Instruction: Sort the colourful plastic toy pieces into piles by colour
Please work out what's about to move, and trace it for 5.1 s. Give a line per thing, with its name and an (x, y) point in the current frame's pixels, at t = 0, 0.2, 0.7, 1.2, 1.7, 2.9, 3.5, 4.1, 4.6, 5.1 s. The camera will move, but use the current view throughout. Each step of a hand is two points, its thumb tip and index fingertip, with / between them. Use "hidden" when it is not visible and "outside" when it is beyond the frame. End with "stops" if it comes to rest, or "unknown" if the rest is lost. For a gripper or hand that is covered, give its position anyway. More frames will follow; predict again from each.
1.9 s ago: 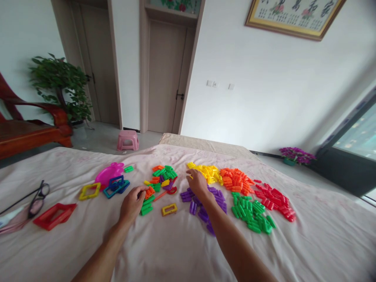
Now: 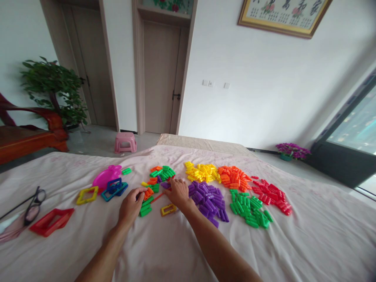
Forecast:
purple plastic block: (165, 186) (165, 186) (202, 186) hidden hidden hidden hidden hidden hidden hidden
orange plastic block: (148, 193) (148, 193) (148, 193) (149, 196) (156, 193) (222, 170) hidden hidden hidden hidden
right hand: (165, 190)/(169, 185) (167, 189)/(168, 185) (200, 186)/(199, 181) (154, 205)/(157, 193) (156, 199)/(159, 191) (222, 179)/(219, 175) (216, 174)/(215, 169) (221, 172)/(221, 167) unknown

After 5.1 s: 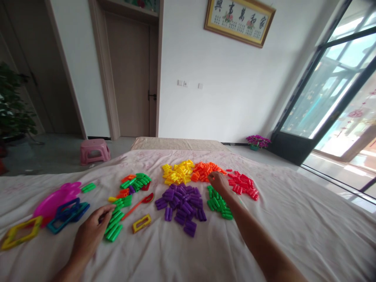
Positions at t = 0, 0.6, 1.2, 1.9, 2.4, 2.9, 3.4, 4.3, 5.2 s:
green plastic block: (113, 232) (113, 232) (113, 232) (130, 220) (207, 188) hidden hidden hidden hidden
green plastic block: (116, 219) (116, 219) (116, 219) (116, 219) (114, 217) (116, 215) (135, 213) (203, 182) hidden
small green plastic block: hidden hidden hidden hidden hidden hidden hidden (124, 217) (138, 219)
left hand: (110, 212)/(113, 208) (111, 211)/(114, 208) (103, 210)/(106, 206) (103, 210)/(107, 207) (119, 217)/(112, 214) (118, 217)/(120, 213) (129, 216)/(131, 210) (125, 218)/(128, 212) (134, 220)/(131, 219)
right hand: (211, 178)/(210, 179) (183, 184)/(184, 187) (152, 199)/(152, 202) (132, 227)/(130, 216) (206, 191)/(208, 185) (191, 191)/(188, 187) (134, 221)/(130, 212) (203, 183)/(202, 183) (145, 222)/(142, 212)

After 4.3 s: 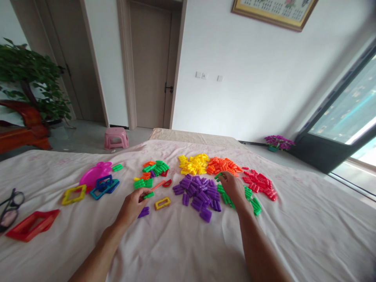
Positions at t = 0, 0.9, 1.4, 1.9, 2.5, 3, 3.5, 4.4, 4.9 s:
small green plastic block: (149, 196) (162, 200) (187, 179) hidden hidden hidden hidden hidden hidden
purple plastic block: (144, 211) (144, 211) (144, 211) (144, 211) (144, 211) (145, 214) (199, 179) hidden hidden
green plastic block: (139, 184) (139, 184) (139, 184) (139, 184) (143, 191) (141, 188) (145, 188) (199, 176) hidden
left hand: (150, 197)/(151, 193) (158, 200)/(155, 199) (140, 188)/(139, 188) (138, 193)/(140, 183) (143, 196)/(144, 187) (141, 192)/(140, 186) (145, 191)/(142, 184) (143, 192)/(142, 185) (141, 196)/(142, 191)
right hand: (221, 177)/(220, 176) (168, 203)/(165, 194) (193, 182)/(190, 180) (239, 184)/(240, 187) (169, 204)/(164, 204) (146, 220)/(144, 212) (196, 180)/(194, 175) (201, 176)/(198, 171) (236, 181)/(234, 182)

